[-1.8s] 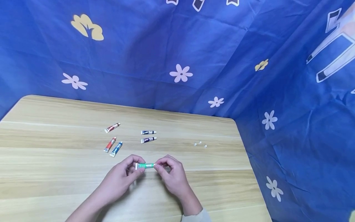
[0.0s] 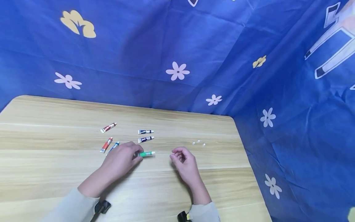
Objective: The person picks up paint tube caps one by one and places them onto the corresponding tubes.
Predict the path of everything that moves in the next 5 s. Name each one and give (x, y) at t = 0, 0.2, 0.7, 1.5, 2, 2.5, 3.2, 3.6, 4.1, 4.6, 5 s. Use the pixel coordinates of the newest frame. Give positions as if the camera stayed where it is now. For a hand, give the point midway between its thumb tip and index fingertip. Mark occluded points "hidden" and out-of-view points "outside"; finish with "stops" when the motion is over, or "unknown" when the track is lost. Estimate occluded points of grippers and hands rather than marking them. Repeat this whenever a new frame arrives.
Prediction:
orange paint tube: (106, 146) (106, 146) (106, 146) (106, 146) (106, 146) (106, 146) (106, 146) (106, 147) (99, 145) (110, 158) (124, 170)
small white cap: (204, 144) (204, 144) (204, 144) (204, 144) (203, 144) (200, 151) (194, 164) (188, 166) (185, 166) (168, 169) (154, 172)
left hand: (133, 157) (132, 154) (132, 150) (129, 151) (105, 152) (92, 150) (91, 152) (89, 152) (82, 148) (92, 161) (107, 171)
right hand: (162, 155) (175, 150) (195, 144) (194, 144) (193, 145) (193, 147) (183, 163) (177, 165) (173, 166) (158, 169) (144, 171)

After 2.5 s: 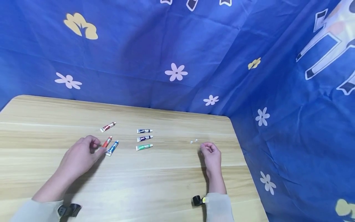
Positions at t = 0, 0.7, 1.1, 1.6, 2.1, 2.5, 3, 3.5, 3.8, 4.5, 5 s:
orange paint tube: (106, 144) (106, 145) (106, 146) (100, 143) (111, 155) (125, 167) (135, 171) (135, 172) stops
small white cap: (198, 149) (193, 160) (187, 162) (183, 162) (168, 165) (155, 167) (149, 168) (146, 170) (146, 171) stops
left hand: (92, 148) (92, 150) (89, 150) (83, 147) (93, 159) (108, 169) (118, 173) (119, 173) stops
right hand: (191, 146) (181, 161) (176, 163) (172, 164) (158, 166) (144, 169) (138, 170) (135, 172) (135, 172) (139, 171) (135, 174)

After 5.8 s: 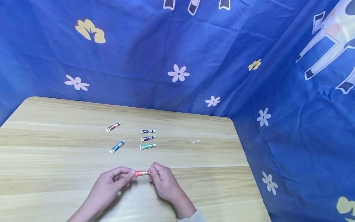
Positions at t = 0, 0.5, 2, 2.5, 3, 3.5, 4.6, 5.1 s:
orange paint tube: (141, 173) (141, 172) (146, 156) stops
light blue paint tube: (118, 147) (118, 147) (118, 147) (118, 147) (118, 147) (118, 146) (117, 150) (131, 157)
small white cap: (194, 142) (194, 142) (194, 142) (193, 142) (188, 145) (182, 148) (171, 156) (164, 157)
left hand: (125, 175) (128, 174) (132, 159) (126, 157) (101, 149) (100, 149) (101, 154) (116, 162)
right hand: (139, 174) (139, 172) (183, 142) (183, 143) (182, 144) (172, 150) (160, 158) (153, 159)

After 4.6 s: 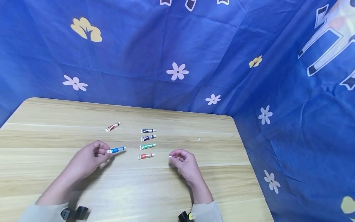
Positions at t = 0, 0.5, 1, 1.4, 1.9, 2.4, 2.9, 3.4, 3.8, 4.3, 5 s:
light blue paint tube: (116, 150) (130, 158) (145, 164) (146, 165) (148, 167) (147, 165) (148, 166) (150, 169) (149, 167) (148, 168) (146, 170)
small white cap: (170, 157) (163, 157) (156, 160) (156, 162) (158, 164) (157, 162) (156, 163) (157, 164) (157, 165) (157, 166) (154, 168)
left hand: (101, 155) (115, 163) (129, 168) (131, 169) (133, 171) (132, 169) (132, 171) (135, 173) (135, 170) (134, 171) (131, 174)
right hand: (160, 158) (153, 159) (146, 162) (145, 164) (148, 165) (146, 165) (146, 165) (148, 169) (146, 168) (155, 161) (178, 146)

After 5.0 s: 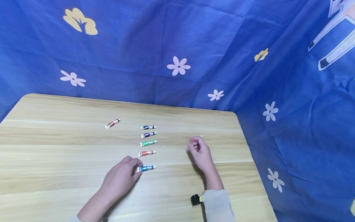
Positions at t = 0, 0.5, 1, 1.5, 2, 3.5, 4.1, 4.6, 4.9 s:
dark red paint tube: (113, 123) (113, 123) (113, 123) (113, 123) (113, 123) (103, 124) (101, 134) (113, 149) (126, 160)
small white cap: (201, 136) (201, 136) (201, 136) (196, 138) (190, 141) (174, 166) (171, 162) (163, 162) (155, 163)
left hand: (131, 172) (129, 169) (119, 164) (105, 163) (96, 155) (89, 125) (89, 136) (100, 152) (113, 163)
right hand: (179, 143) (189, 138) (192, 137) (190, 138) (181, 143) (164, 167) (161, 163) (153, 163) (145, 165)

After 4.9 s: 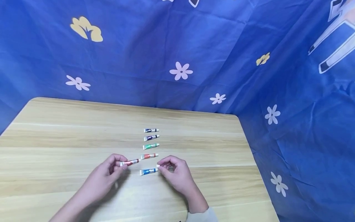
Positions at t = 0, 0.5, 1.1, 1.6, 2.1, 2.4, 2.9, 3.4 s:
dark red paint tube: (130, 163) (139, 169) (142, 171) (142, 171) (144, 173) (145, 175) (146, 179) hidden
small white cap: (158, 166) (150, 168) (152, 170) (153, 169) (154, 172) hidden hidden hidden
left hand: (117, 166) (126, 172) (129, 173) (130, 172) (132, 175) (134, 177) (134, 184) unknown
right hand: (148, 167) (140, 170) (142, 171) (142, 170) (143, 174) (145, 175) (146, 178) unknown

